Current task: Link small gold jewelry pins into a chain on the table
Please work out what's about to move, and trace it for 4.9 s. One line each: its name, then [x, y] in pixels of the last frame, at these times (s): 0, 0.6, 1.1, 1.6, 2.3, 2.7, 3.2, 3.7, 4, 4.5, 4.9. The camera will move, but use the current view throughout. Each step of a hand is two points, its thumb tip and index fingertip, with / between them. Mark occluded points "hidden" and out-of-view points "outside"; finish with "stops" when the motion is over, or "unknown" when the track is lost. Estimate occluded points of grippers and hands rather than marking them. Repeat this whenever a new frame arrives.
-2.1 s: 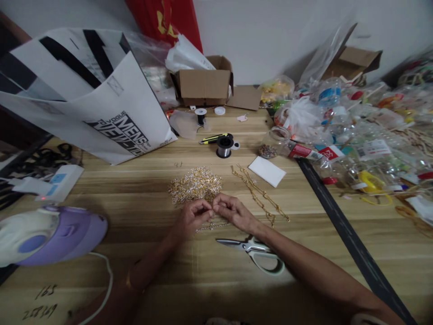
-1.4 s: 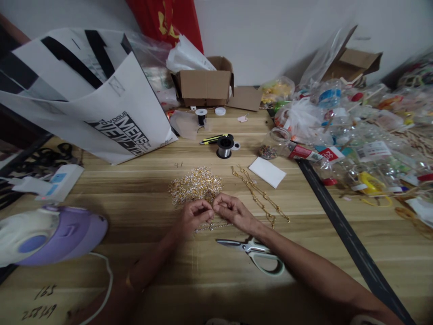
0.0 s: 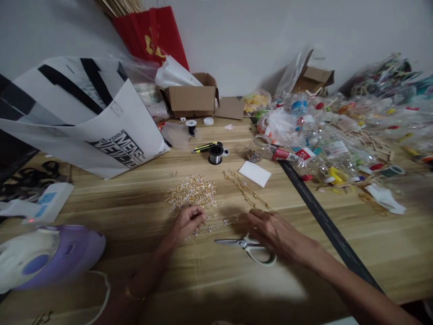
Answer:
white-handled scissors: [248, 246] [249, 251] [251, 243] [241, 240] [227, 237] stops
right hand: [251, 228]/[243, 227] [268, 255]/[244, 239] [257, 275]/[236, 235] unknown

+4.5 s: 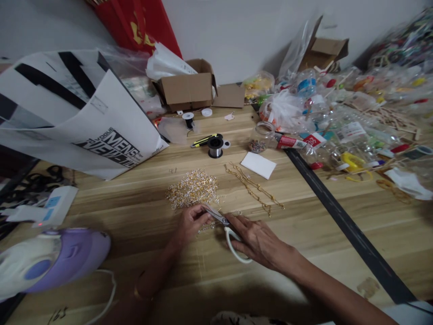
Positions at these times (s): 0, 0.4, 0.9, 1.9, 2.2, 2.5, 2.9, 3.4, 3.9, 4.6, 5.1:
white-handled scissors: [231, 232] [230, 232] [242, 255] [238, 258] stops
left hand: [213, 215]/[213, 215] [213, 215]/[212, 216] [204, 207]/[203, 210] [209, 211]/[205, 213] [208, 210]/[205, 210] [207, 211]/[206, 208] [206, 213]/[207, 211] [204, 211]/[204, 212] [204, 212]/[203, 211] [200, 219]/[200, 216] [193, 220]/[195, 222]
right hand: [232, 241]/[222, 217] [233, 240]/[222, 218] [249, 265]/[234, 250] [209, 219]/[211, 219] [215, 211]/[217, 213] [219, 207]/[220, 210] [223, 205]/[222, 207] [226, 203]/[223, 206] [225, 204]/[223, 207] [223, 210]/[220, 212] [215, 217]/[212, 221]

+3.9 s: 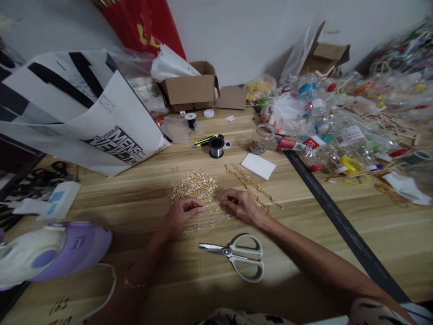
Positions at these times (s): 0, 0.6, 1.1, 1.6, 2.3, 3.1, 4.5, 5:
beaded gold pin chain: [211, 217] [211, 219] [205, 221] [201, 222] [200, 224] [206, 225] [213, 227] [212, 222]
left hand: [204, 210]/[203, 209] [200, 216]/[200, 214] [193, 217]/[195, 219] [188, 217]/[189, 223] [187, 225]/[187, 228] [187, 232]/[188, 234] [202, 209]/[202, 215] [203, 205]/[207, 206]
right hand: [225, 203]/[222, 205] [223, 208]/[220, 211] [215, 215]/[212, 219] [211, 220]/[206, 219] [216, 220]/[208, 218] [229, 221]/[224, 218] [215, 203]/[217, 206] [213, 209]/[213, 209]

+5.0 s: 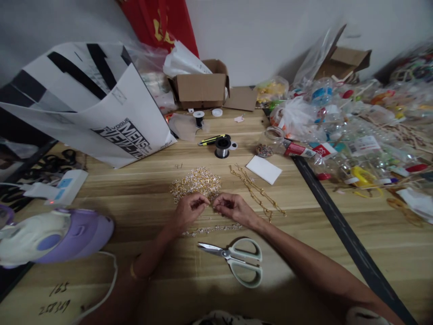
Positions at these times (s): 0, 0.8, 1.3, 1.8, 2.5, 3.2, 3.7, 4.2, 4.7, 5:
right hand: [215, 209]/[215, 209] [212, 207]/[212, 207] [212, 206]/[211, 207] [213, 206]/[212, 205] [215, 206]/[216, 209] [216, 203]/[218, 207] [220, 210]/[217, 211] [225, 210]/[225, 210] [211, 211]/[212, 211] [210, 213]/[213, 213]

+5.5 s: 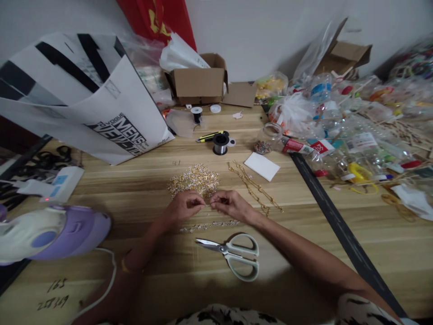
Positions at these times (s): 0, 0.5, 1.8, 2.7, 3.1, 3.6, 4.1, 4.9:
left hand: [202, 206]/[204, 207] [202, 203]/[203, 201] [210, 204]/[211, 197] [209, 205]/[209, 195] [212, 207]/[210, 208] [209, 204]/[207, 207] [208, 205]/[209, 208] [211, 206]/[213, 204]
right hand: [212, 206]/[211, 207] [212, 209]/[209, 213] [213, 205]/[213, 208] [212, 197]/[214, 199] [212, 199]/[214, 200] [214, 199]/[217, 199] [210, 205]/[212, 205] [210, 202]/[212, 204]

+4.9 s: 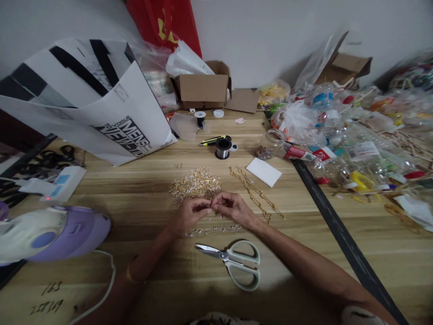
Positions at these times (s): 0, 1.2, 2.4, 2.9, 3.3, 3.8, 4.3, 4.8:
left hand: [212, 210]/[214, 208] [208, 205]/[205, 209] [202, 210]/[199, 217] [199, 210]/[197, 216] [208, 216]/[211, 219] [213, 216]/[213, 218] [211, 212]/[213, 214] [211, 213]/[212, 214]
right hand: [213, 207]/[214, 208] [214, 207]/[213, 207] [216, 208]/[212, 209] [222, 216]/[220, 216] [220, 214]/[219, 216] [218, 215]/[218, 215] [216, 215]/[214, 214] [213, 214]/[215, 215]

